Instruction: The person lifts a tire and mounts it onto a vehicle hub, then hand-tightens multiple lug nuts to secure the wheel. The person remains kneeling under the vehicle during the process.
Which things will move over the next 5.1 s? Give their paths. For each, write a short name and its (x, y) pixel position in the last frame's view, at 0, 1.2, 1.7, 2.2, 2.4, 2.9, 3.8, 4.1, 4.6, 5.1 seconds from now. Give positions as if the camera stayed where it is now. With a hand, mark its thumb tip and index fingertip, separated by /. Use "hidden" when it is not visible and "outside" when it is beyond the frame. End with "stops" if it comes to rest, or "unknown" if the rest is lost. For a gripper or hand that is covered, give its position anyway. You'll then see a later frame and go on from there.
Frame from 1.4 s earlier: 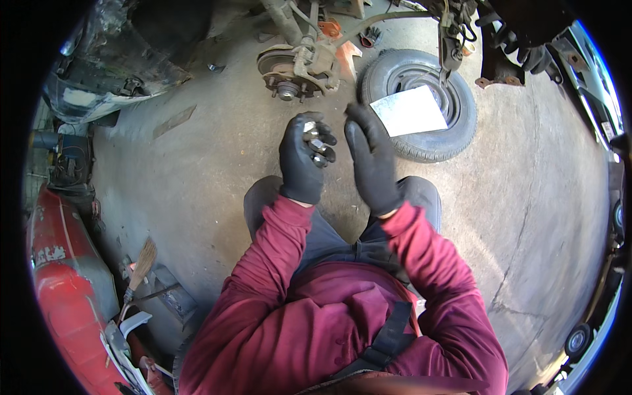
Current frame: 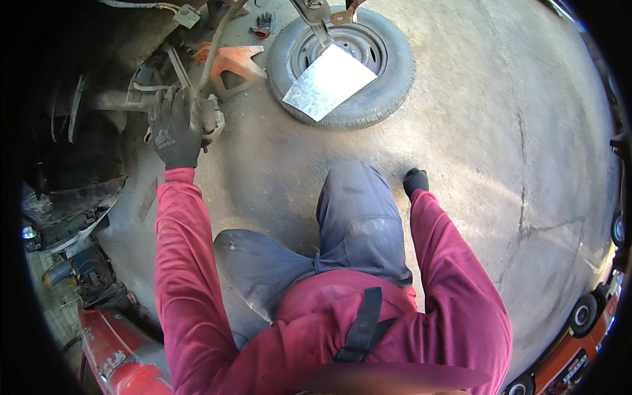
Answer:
tire on gray steel wheel: (341, 67) (341, 67) (341, 67) (341, 67) (341, 67) (340, 66) (262, 151) (242, 158) (240, 161) (174, 234)
white rectangular sheet: (329, 82) (404, 125) (461, 159) (435, 170) stops
left hand: (193, 105)/(182, 88) (192, 104)/(181, 89) (193, 105)/(184, 89) (185, 99)/(172, 91) (181, 102)/(171, 95) (176, 100)/(172, 89) (174, 103)/(165, 90) (177, 102)/(172, 95) (182, 91)/(177, 85) (180, 93)/(179, 81)
right hand: (407, 178)/(407, 175) (440, 147)/(436, 148) (445, 145)/(452, 144) (362, 67)/(361, 50) (368, 60)/(367, 44) (367, 53)/(367, 48) (353, 138)/(346, 130) (400, 76)/(403, 82) (391, 75)/(380, 82) (382, 83)/(373, 85)

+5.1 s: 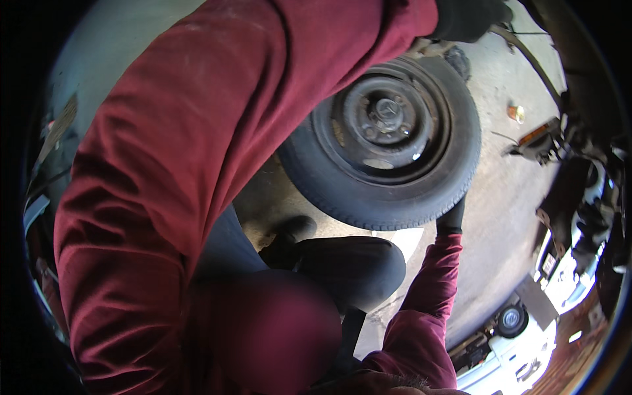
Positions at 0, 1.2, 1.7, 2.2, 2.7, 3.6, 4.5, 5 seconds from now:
tire on gray steel wheel: (381, 133) (304, 130) (275, 110) (252, 117) (229, 81) (227, 22) (212, 22) (215, 18)
left hand: (487, 16)/(495, 12) (233, 179)/(247, 54) (139, 139)/(154, 59) (137, 185)/(137, 81) (89, 157)/(106, 82) outside (137, 75)/(162, 71) (167, 54)/(179, 55)
right hand: (462, 185)/(451, 170) (379, 225)/(337, 210) (273, 207)/(246, 196) (169, 219)/(167, 201) (196, 216)/(214, 153) (191, 71)/outside (236, 72)/outside (240, 49)/outside

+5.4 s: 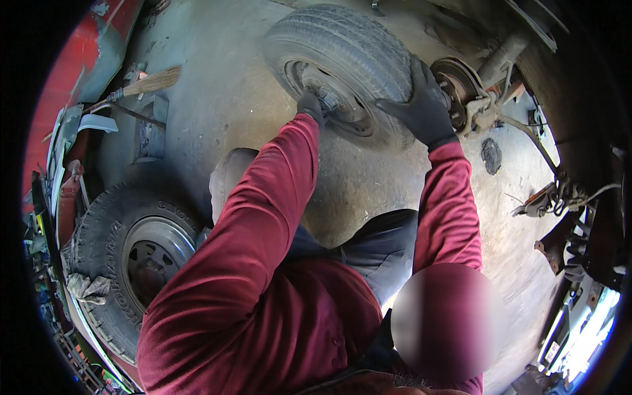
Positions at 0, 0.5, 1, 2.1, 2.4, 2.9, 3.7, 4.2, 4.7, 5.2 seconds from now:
tire on gray steel wheel: (342, 77) (348, 78) (351, 75) (435, 114) (461, 105) (457, 112) (454, 106) (456, 114) stops
left hand: (303, 86)/(317, 92) (306, 66)/(311, 74) (305, 65)/(310, 68) (403, 66)/(400, 72) (435, 53)/(432, 57) (445, 60)/(436, 65) (446, 62)/(440, 70) stops
right hand: (380, 102)/(417, 56) (346, 133)/(360, 116) (340, 101)/(352, 101) (434, 145)/(441, 149) (466, 127)/(475, 133) (467, 127)/(472, 139) (460, 131)/(466, 140) (459, 128)/(462, 140) (455, 131)/(461, 138) (443, 174)/(472, 166)

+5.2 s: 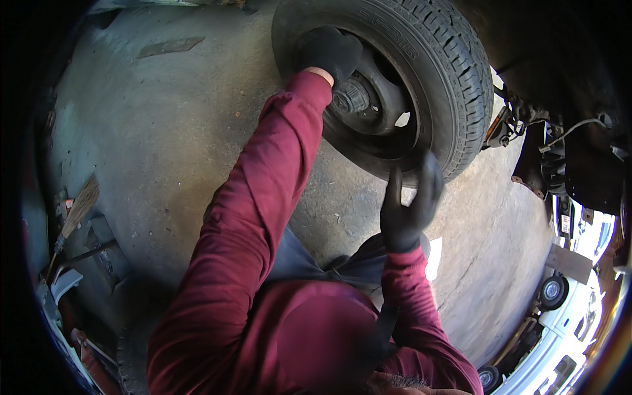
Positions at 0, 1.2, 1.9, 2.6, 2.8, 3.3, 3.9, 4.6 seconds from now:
tire on gray steel wheel: (381, 87) (377, 82) (358, 90) (373, 75) stops
chrome lug nuts: hidden hidden (423, 249) (392, 236) (393, 237) (377, 241) (410, 250) (367, 244)
left hand: (348, 39)/(340, 46) (355, 50)/(345, 56) (306, 57)/(326, 47) (331, 39)/(321, 21) (328, 37)/(317, 20) (344, 45)/(304, 20) (340, 45)/(305, 22) (337, 46)/(302, 21)
right hand: (395, 172)/(423, 152) (419, 141)/(475, 145) (441, 173)/(472, 157) (388, 243)/(402, 236) (387, 239)/(401, 233) (382, 239)/(385, 238) (420, 250)/(419, 241) (364, 242)/(365, 247)

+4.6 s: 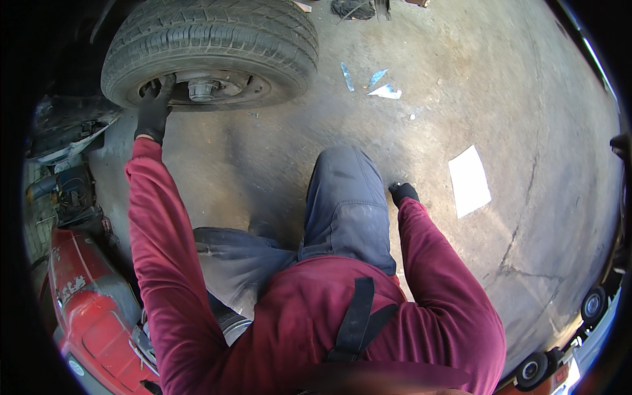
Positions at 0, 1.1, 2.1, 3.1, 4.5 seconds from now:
chrome lug nuts: (398, 185) (231, 102) (217, 80) hidden (206, 89)
left hand: (171, 76)/(158, 77) (195, 66)/(180, 60) (194, 65)/(177, 59) (193, 66)/(185, 57) (172, 91)/(126, 73)
right hand: (387, 186)/(395, 189) (228, 107)/(246, 113) (228, 78)/(247, 86) (224, 76)/(239, 81) (223, 80)/(235, 82)

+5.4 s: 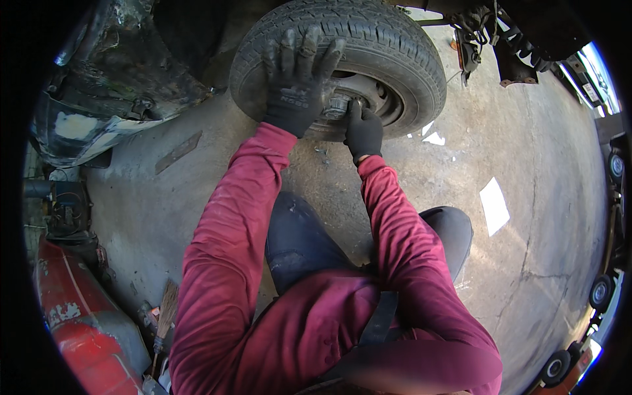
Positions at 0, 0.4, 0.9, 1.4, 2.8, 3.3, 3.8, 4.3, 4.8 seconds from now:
left hand: (335, 85)/(343, 42) (330, 130)/(319, 118) (358, 107)/(370, 107) (377, 96)/(384, 102) (367, 97)/(385, 110) (369, 98)/(375, 111) (371, 101)/(381, 110) (363, 104)/(370, 106) (363, 99)/(382, 111)
right hand: (355, 104)/(353, 120) (353, 103)/(360, 111) (363, 101)/(367, 114) (394, 91)/(405, 85) (450, 99)/(434, 82) (446, 96)/(438, 81) (417, 96)/(442, 84) (411, 95)/(435, 80) (409, 93)/(437, 87)

